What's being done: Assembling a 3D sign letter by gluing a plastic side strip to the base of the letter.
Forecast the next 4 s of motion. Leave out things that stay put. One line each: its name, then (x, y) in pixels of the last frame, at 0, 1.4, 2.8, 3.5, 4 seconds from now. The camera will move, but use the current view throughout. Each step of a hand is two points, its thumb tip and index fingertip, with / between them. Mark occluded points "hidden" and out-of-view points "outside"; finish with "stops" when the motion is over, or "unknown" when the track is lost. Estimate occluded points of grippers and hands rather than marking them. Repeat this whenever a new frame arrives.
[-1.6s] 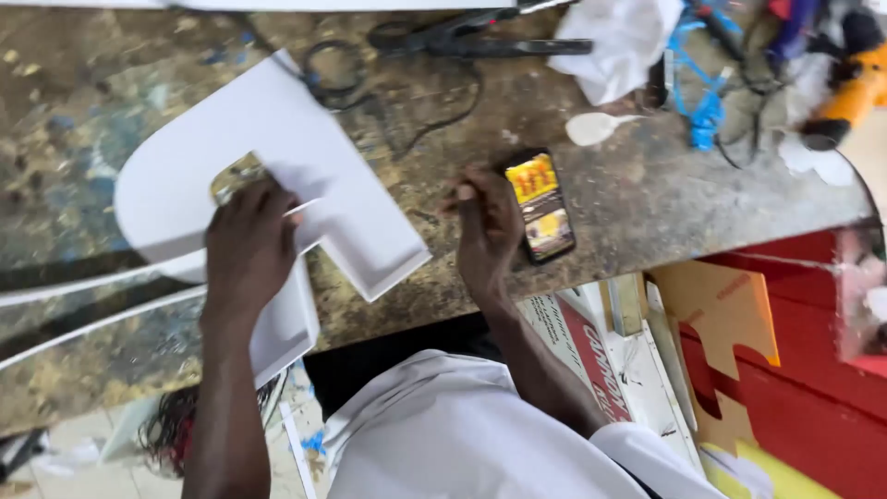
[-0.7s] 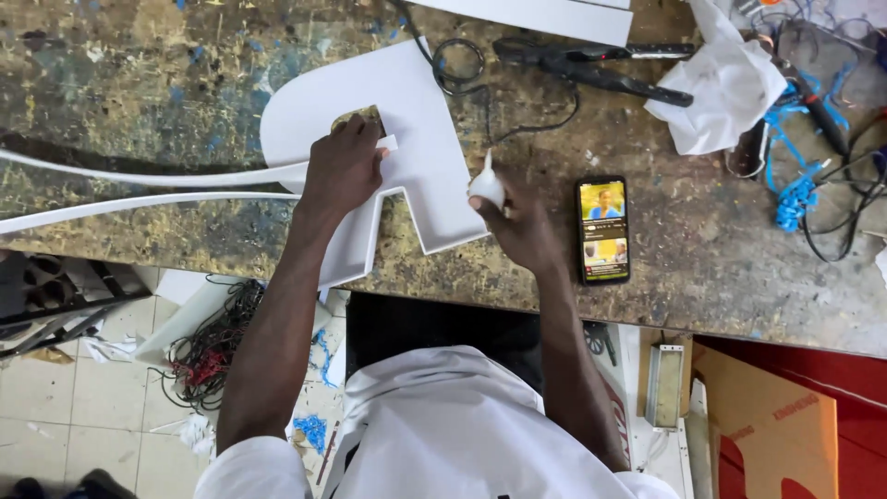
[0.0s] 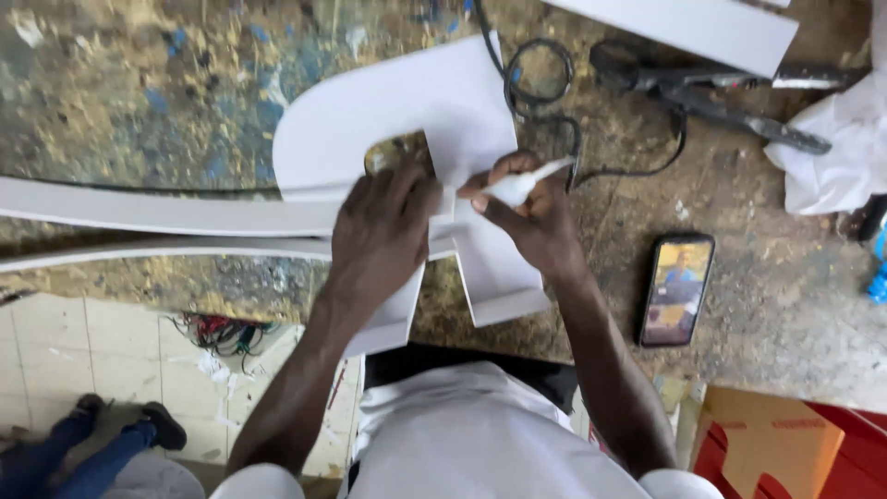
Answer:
white glue bottle: (514, 187) (537, 181) (535, 187) (554, 329) (540, 290)
long white plastic strip: (208, 215) (230, 224) (210, 233) (248, 233) (213, 246)
left hand: (423, 199)/(432, 196) (398, 210)/(417, 192) (406, 209)/(421, 178) (413, 195)/(411, 181) (397, 195)/(409, 188)
right hand: (473, 201)/(484, 183) (499, 187)/(520, 173) (506, 184)/(530, 162) (527, 312)/(540, 266) (522, 285)/(536, 238)

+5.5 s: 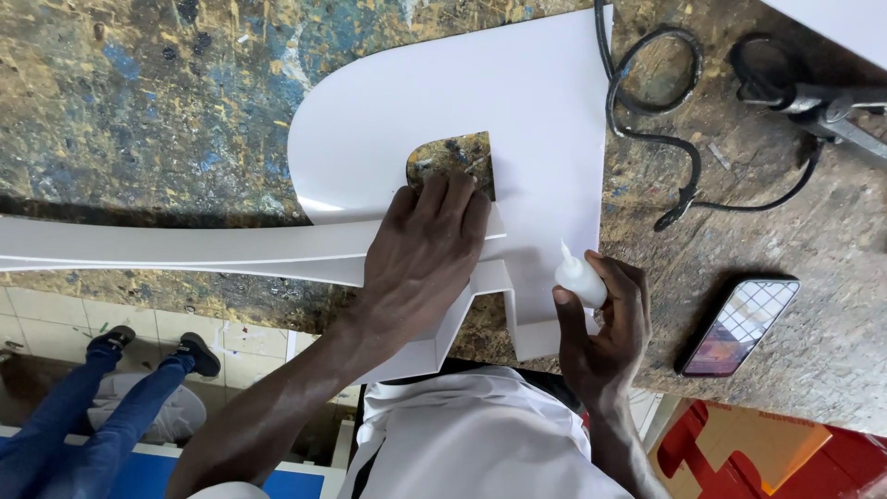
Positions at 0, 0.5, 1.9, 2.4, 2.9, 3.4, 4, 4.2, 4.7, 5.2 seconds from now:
white glue bottle: (579, 280) (580, 281) (596, 299) (549, 293) (541, 287) (544, 287) (555, 294) (572, 293) (624, 312) (678, 278)
long white plastic strip: (243, 245) (233, 246) (214, 245) (182, 244) (180, 243) (176, 244) (168, 252) (165, 253) (152, 262) (169, 258)
left hand: (448, 226)/(471, 213) (451, 221)/(468, 214) (442, 236)/(467, 197) (445, 214)/(465, 186) (451, 209)/(465, 193) (448, 205)/(463, 194) (444, 206)/(464, 194) (448, 204)/(466, 195) (451, 201)/(469, 191) (452, 202)/(463, 183)
right hand: (560, 289)/(592, 257) (561, 288)/(594, 256) (573, 304)/(613, 290) (524, 293)/(550, 291) (522, 288)/(544, 286) (526, 286)/(546, 288) (537, 292)/(558, 294) (554, 284)/(578, 280) (606, 330)/(663, 295) (668, 292)/(705, 278)

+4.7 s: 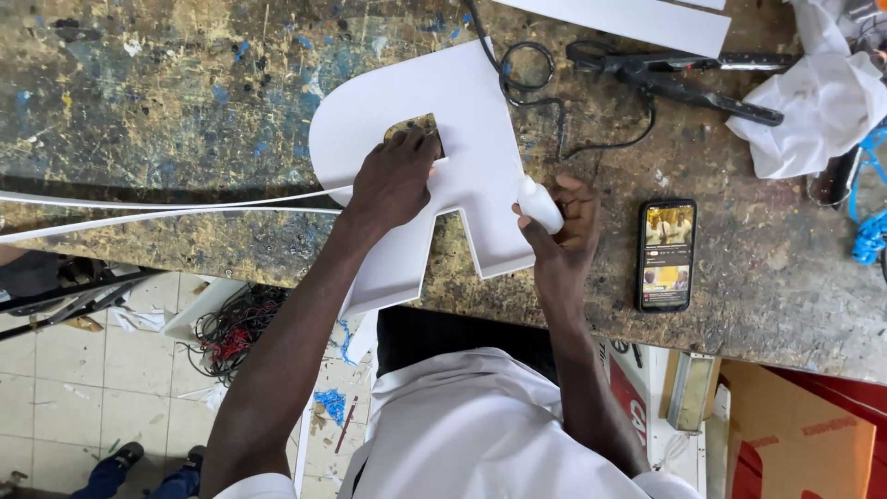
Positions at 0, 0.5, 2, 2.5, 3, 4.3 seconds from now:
white glue bottle: (539, 205) (579, 188) (586, 187) (586, 187) (569, 153) (570, 160)
long white plastic strip: (215, 205) (225, 206) (297, 216) (303, 219) (268, 221) (260, 216)
left hand: (418, 174)/(428, 162) (419, 175)/(425, 160) (446, 202)/(452, 176) (460, 197)/(455, 186) (459, 200)/(455, 182) (462, 192)/(459, 180)
right hand: (525, 211)/(560, 184) (577, 201)/(588, 172) (525, 251)/(524, 239) (599, 217)/(621, 201) (570, 164)/(586, 144) (482, 190)/(470, 188)

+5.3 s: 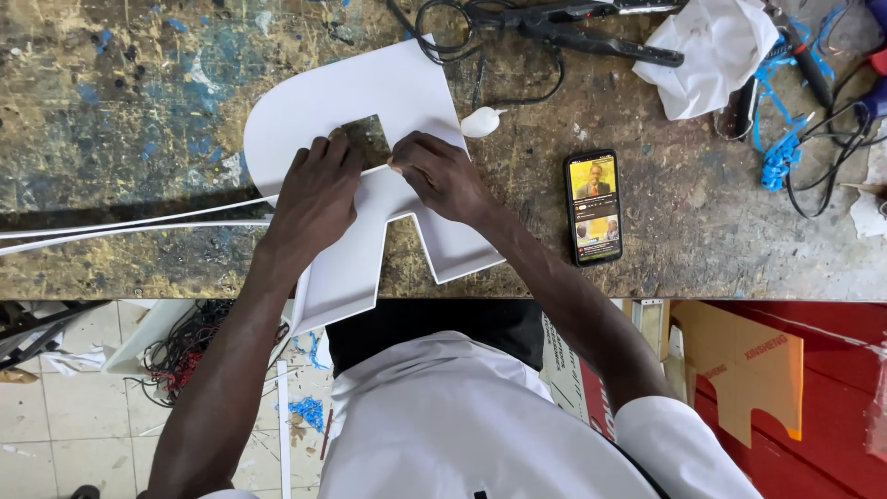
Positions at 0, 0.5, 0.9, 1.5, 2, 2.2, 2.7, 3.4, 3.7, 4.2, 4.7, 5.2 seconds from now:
white glue bottle: (481, 122) (481, 122) (481, 122) (481, 122) (481, 122) (481, 122) (481, 122) (492, 143) (450, 199) (417, 205) stops
long white plastic strip: (201, 211) (176, 211) (179, 203) (191, 197) (181, 196) (216, 196) (205, 213) (167, 216) (152, 219) stops
left hand: (342, 186)/(354, 169) (356, 182)/(358, 167) (355, 182)/(360, 165) (350, 183)/(359, 165) (365, 174)/(363, 156) (365, 188)/(359, 168) (360, 187)/(357, 175) (356, 188)/(358, 156) (356, 187)/(359, 178) (349, 184)/(356, 182) stops
right hand: (399, 160)/(391, 166) (399, 161)/(394, 167) (398, 164)/(389, 165) (399, 167)/(386, 155) (407, 159)/(399, 156) (407, 155)/(404, 149) (503, 165)/(511, 154) (479, 161)/(487, 121) (440, 206)/(452, 179) (404, 209)/(406, 195) (402, 211)/(405, 201) (401, 215)/(405, 205)

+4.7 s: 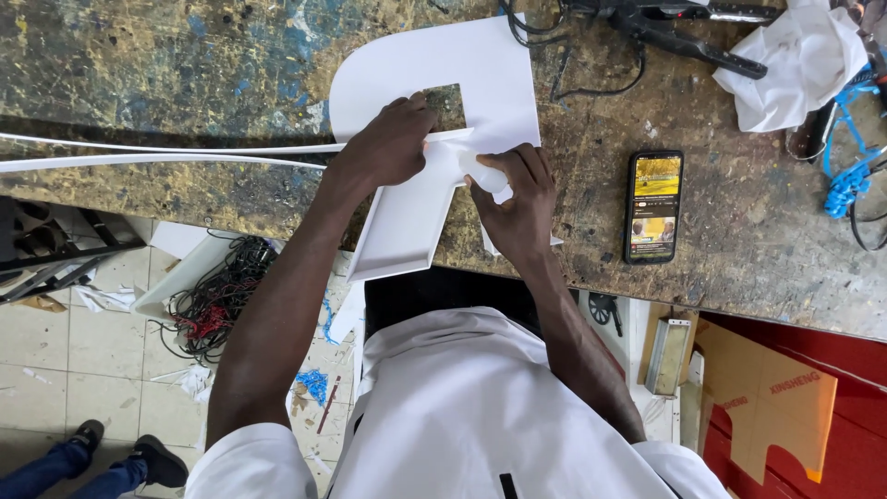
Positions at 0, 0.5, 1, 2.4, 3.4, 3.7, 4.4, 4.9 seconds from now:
white glue bottle: (484, 172) (483, 176) (500, 175) (580, 109) stops
long white plastic strip: (229, 151) (233, 151) (236, 150) (234, 144) (242, 108) (257, 88) (274, 51) (280, 48)
left hand: (417, 145)/(426, 144) (415, 144)/(425, 144) (416, 145)/(424, 145) (420, 144)/(432, 143) (371, 142)/(396, 141) (378, 136)/(391, 137) (389, 134)/(388, 139) (390, 134)/(403, 134)
right hand: (472, 173)/(479, 162) (469, 176)/(477, 166) (487, 172)/(495, 163) (526, 164)/(530, 159) (462, 132)/(442, 131) stops

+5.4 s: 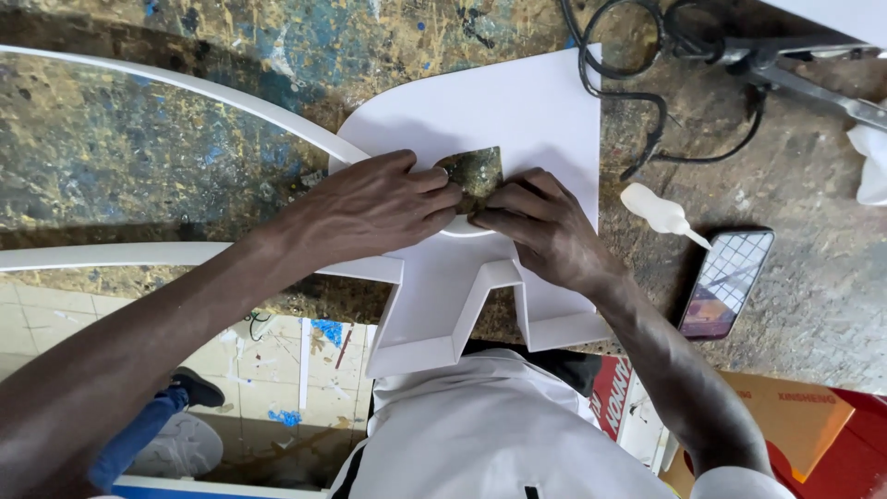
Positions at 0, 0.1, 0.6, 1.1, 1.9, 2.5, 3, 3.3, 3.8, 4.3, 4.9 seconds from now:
white plastic letter R: (488, 201) (483, 201) (451, 208) (475, 213) (451, 187) (462, 173) (478, 165) (481, 162) (481, 157) (470, 151) (476, 141)
long white plastic strip: (249, 103) (241, 110) (156, 212) (163, 218) (167, 277) (162, 262) (157, 250) (169, 247) (175, 253) (181, 250) (208, 167)
long white plastic strip: (166, 254) (166, 254) (166, 254) (166, 254) (166, 254) (186, 360) (312, 336) (373, 384) (344, 376) stops
left hand: (410, 204)/(423, 212) (410, 203)/(420, 212) (373, 228)/(412, 218) (367, 227)/(422, 214) (378, 250)/(398, 208) (389, 226)/(414, 195) (397, 216)/(422, 190) (394, 210)/(421, 183) (402, 211)/(430, 188) (366, 229)/(416, 192) (365, 208)/(388, 206)
right hand: (496, 215)/(473, 220) (499, 212)/(473, 223) (463, 202)/(460, 211) (506, 276)/(513, 248) (494, 205)/(478, 184) (461, 291)/(421, 283) (470, 289)/(431, 291) (475, 288)/(434, 286) (466, 276)/(446, 252) (429, 212)/(425, 209) (440, 201)/(440, 202)

